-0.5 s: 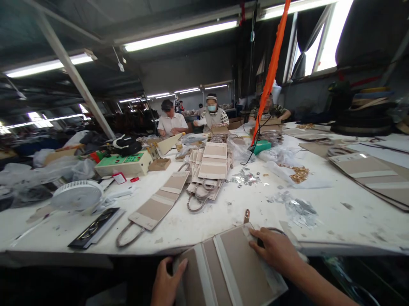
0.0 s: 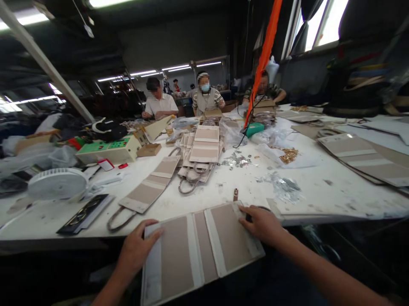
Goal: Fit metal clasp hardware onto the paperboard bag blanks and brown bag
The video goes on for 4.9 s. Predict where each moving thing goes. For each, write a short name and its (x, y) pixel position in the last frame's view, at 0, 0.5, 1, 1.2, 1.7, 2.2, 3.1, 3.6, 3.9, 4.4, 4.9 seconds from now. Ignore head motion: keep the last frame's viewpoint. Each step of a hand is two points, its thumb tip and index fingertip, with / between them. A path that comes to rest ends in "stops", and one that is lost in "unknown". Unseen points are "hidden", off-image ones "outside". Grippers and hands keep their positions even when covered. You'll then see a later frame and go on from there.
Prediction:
brown bag blank with beige lining and handles: (204, 247) (204, 226) (202, 224) (201, 223) (202, 218) (200, 205) (200, 215) (202, 215) (208, 228) (208, 239) (206, 242)
dark-handled hand tool: (249, 218) (252, 219) (253, 217) (252, 218) (253, 206) (244, 199) (232, 205) (249, 202) (257, 214) (262, 230) (258, 235)
gold clasp piece: hidden hidden hidden hidden hidden (224, 201) hidden hidden (244, 219) (248, 236) (244, 239)
left hand: (161, 230)/(157, 225) (196, 206)/(195, 194) (236, 221)/(236, 212) (232, 216)/(234, 208) (230, 216)/(223, 202) unknown
right hand: (242, 220)/(240, 208) (244, 219)/(243, 205) (244, 219)/(243, 207) (244, 218)/(242, 208) (246, 209)/(244, 207) (237, 205)/(232, 206) (230, 208)/(229, 207) (239, 207)/(239, 209) (246, 221)/(242, 220) (250, 239)/(247, 242) (248, 243)/(243, 246)

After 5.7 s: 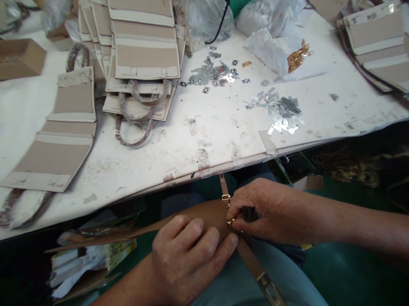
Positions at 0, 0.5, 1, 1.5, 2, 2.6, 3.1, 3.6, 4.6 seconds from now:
brown bag blank with beige lining and handles: (173, 228) (168, 231) (173, 244) (160, 241) (159, 208) (163, 208) (163, 202) stops
dark-handled hand tool: (249, 213) (287, 196) (313, 214) (253, 217) (227, 145) hidden hidden hidden hidden
gold clasp piece: (231, 222) (226, 235) hidden hidden hidden hidden hidden hidden hidden
left hand: (218, 241)/(235, 239) (219, 252)/(227, 251) unknown
right hand: (233, 223)/(237, 233) (254, 209)/(253, 208) (279, 216)/(276, 217) (248, 266)/(227, 235) (219, 157)/(205, 148) (222, 154)/(223, 153) (224, 162)/(218, 159) (219, 164)/(213, 155) (245, 105)/(244, 102)

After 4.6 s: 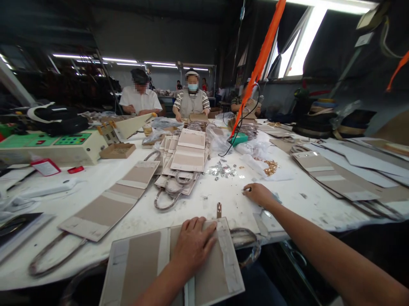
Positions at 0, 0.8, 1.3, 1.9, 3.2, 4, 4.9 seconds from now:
brown bag blank with beige lining and handles: (178, 265) (171, 251) (174, 252) (172, 251) (176, 250) (180, 247) (180, 251)
square silver backing plate: hidden hidden hidden (246, 206) (227, 234) (224, 239) (227, 244)
left hand: (213, 238)/(217, 223) (212, 216)/(216, 212) (215, 242)/(213, 224) (214, 244)/(213, 225) outside/(223, 244) (218, 291)/(227, 250) (224, 292)/(229, 253)
right hand: (246, 192)/(245, 189) (249, 192)/(247, 192) (249, 198)/(246, 197) (250, 209)/(247, 207) (227, 233)/(231, 241) (244, 245)/(241, 248) (233, 242)/(231, 238)

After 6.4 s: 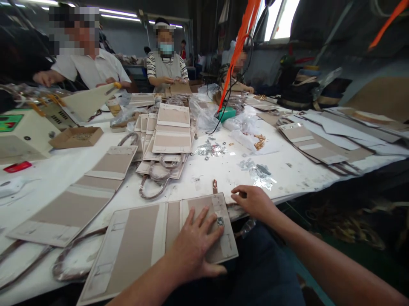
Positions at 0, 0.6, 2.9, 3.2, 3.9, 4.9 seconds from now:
brown bag blank with beige lining and handles: (171, 242) (170, 240) hidden (170, 240) (176, 246) (175, 252)
left hand: (224, 271)/(225, 228) (211, 217)/(210, 208) unknown
right hand: (232, 196)/(230, 195) (241, 188)/(240, 189) unknown

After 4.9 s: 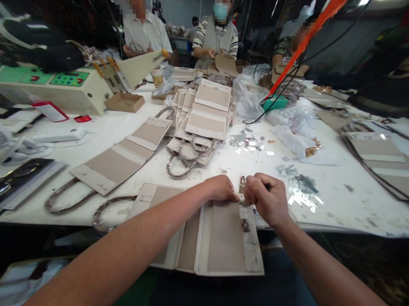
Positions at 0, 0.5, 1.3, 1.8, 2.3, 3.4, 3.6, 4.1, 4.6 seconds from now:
brown bag blank with beige lining and handles: (190, 234) (191, 233) (192, 231) (192, 217) (196, 220) (194, 217) stops
dark-handled hand tool: (263, 189) (255, 190) (255, 196) hidden hidden (256, 213) (256, 213) (268, 210) (301, 229)
square silver backing plate: (245, 225) (245, 225) (245, 225) (245, 212) (242, 215) (245, 220) (244, 217) (245, 223) (244, 219)
right hand: (253, 172)/(264, 194) (241, 178)/(254, 200) (261, 180)/(272, 201) (250, 211)/(246, 207) (246, 217)/(245, 213) (248, 219)/(246, 218) (249, 218)/(248, 218) (253, 212)/(255, 211) (348, 200)/(345, 226)

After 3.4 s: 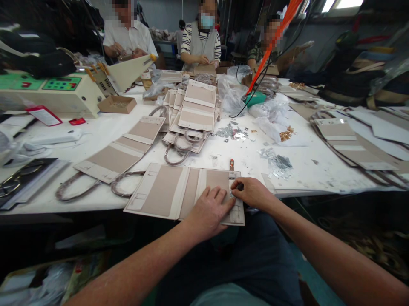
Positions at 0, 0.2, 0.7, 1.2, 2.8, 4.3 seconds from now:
brown bag blank with beige lining and handles: (190, 194) (189, 194) (190, 194) (191, 193) (191, 193) outside
dark-handled hand tool: (240, 186) (240, 186) (247, 180) (263, 179) (235, 182) outside
left hand: (228, 225)/(235, 199) (228, 224)/(236, 199) (228, 225)/(236, 199) (229, 224)/(236, 200) (226, 225)/(235, 200) (190, 304)/(212, 230)
right hand: (234, 191)/(233, 191) (235, 191)/(234, 191) (236, 182)/(238, 183) (285, 152)/(287, 171) (235, 168)/(242, 185) (378, 262)/(351, 278)

